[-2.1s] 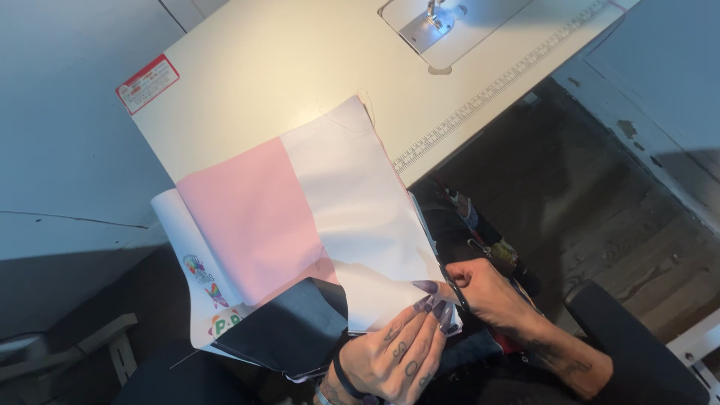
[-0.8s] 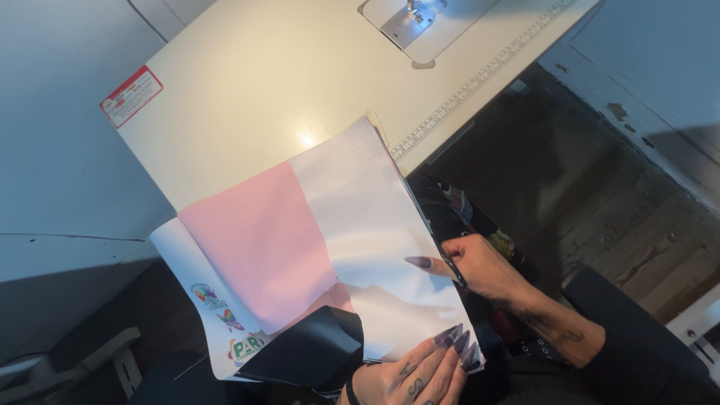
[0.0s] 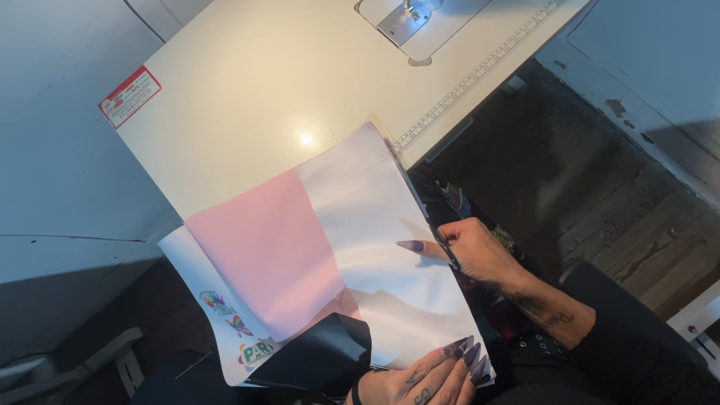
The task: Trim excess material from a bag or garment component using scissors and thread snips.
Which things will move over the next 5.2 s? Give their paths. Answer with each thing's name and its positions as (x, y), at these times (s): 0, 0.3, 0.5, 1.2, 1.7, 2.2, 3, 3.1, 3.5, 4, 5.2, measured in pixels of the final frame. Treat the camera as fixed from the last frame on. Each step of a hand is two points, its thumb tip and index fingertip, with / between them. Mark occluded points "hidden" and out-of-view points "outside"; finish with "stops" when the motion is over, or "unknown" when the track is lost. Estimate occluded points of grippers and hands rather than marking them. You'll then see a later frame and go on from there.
pink, white and black fabric bag: (321, 270) (323, 273) (332, 286) outside (251, 262) (247, 272) (206, 215) (220, 201) (213, 213) (210, 213) (248, 235)
black-handled scissors: (441, 242) (437, 232) (444, 231) (630, 110) (488, 211) (584, 123) (470, 149) (461, 130) (389, 63) (373, 51) hidden
left hand: (451, 376)/(469, 372) (454, 385)/(473, 384) (449, 383)/(472, 383) outside (390, 198)/(382, 182) (353, 351)/(355, 302) (311, 31)/(319, 38) (313, 28)/(319, 25) (323, 27)/(328, 30) (318, 30)/(321, 31) (394, 240)/(313, 203)
right hand: (415, 248)/(441, 262) (411, 240)/(441, 256) (418, 238)/(436, 251) (618, 118)/(595, 126) (512, 198)/(509, 196) (559, 168)/(555, 161) (478, 202)/(507, 177) (467, 169)/(502, 141) (422, 89)/(438, 76) (394, 90)/(414, 43) unknown

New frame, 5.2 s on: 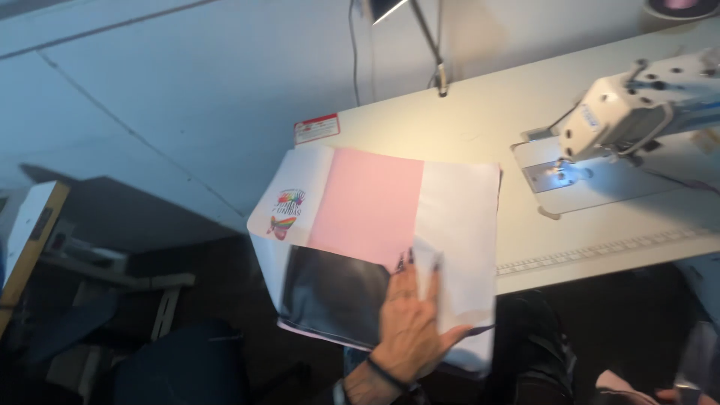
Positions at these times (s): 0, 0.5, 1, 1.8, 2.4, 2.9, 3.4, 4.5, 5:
pink, white and black fabric bag: (377, 247) (426, 240) (406, 243) (453, 209) (396, 237) (418, 220) (417, 230) (433, 253) (431, 253)
black-handled scissors: hidden hidden outside outside (616, 371) (579, 401) outside outside outside
left hand: (472, 322)/(432, 257) (378, 275)/(377, 237) (417, 347)/(394, 266) (438, 212)/(454, 185) (443, 286)/(421, 251) (460, 304)/(447, 264) (508, 209)/(505, 173) (517, 354)/(510, 348) (521, 359)/(510, 351)

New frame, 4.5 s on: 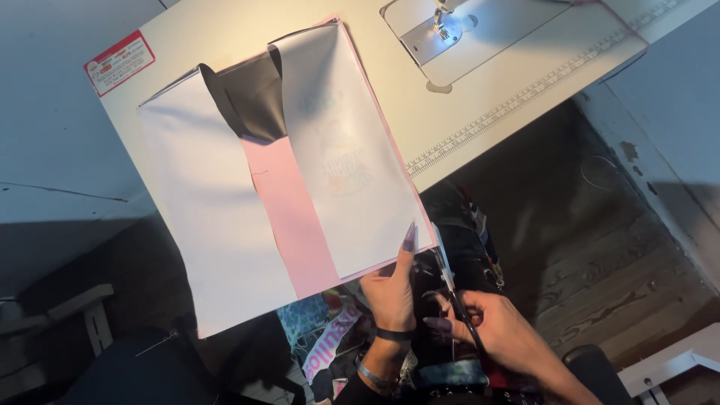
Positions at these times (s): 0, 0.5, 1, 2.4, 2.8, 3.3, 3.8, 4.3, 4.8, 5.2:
pink, white and black fabric bag: (287, 180) (284, 182) (279, 183) (303, 195) (304, 194) (304, 205) (298, 212) (302, 216) stops
black-handled scissors: (452, 292) (450, 290) (449, 285) (450, 283) (449, 286) (445, 278) (439, 276) (441, 284) stops
left hand: (409, 245)/(405, 238) (412, 250)/(404, 242) (407, 250)/(403, 239) (422, 280)/(422, 265) (421, 285)/(420, 271) (417, 299)/(417, 289) (413, 312)/(414, 304) (412, 317)/(410, 300) (412, 317)/(411, 306) (412, 317)/(411, 308)
right hand: (439, 327)/(455, 332) (436, 322)/(451, 327) (438, 321)/(455, 331) (432, 310)/(442, 325) (431, 312)/(437, 319) (426, 308)/(434, 318) (424, 307)/(433, 315) (430, 313)/(440, 320) (427, 308)/(438, 319) (426, 312)/(441, 327)

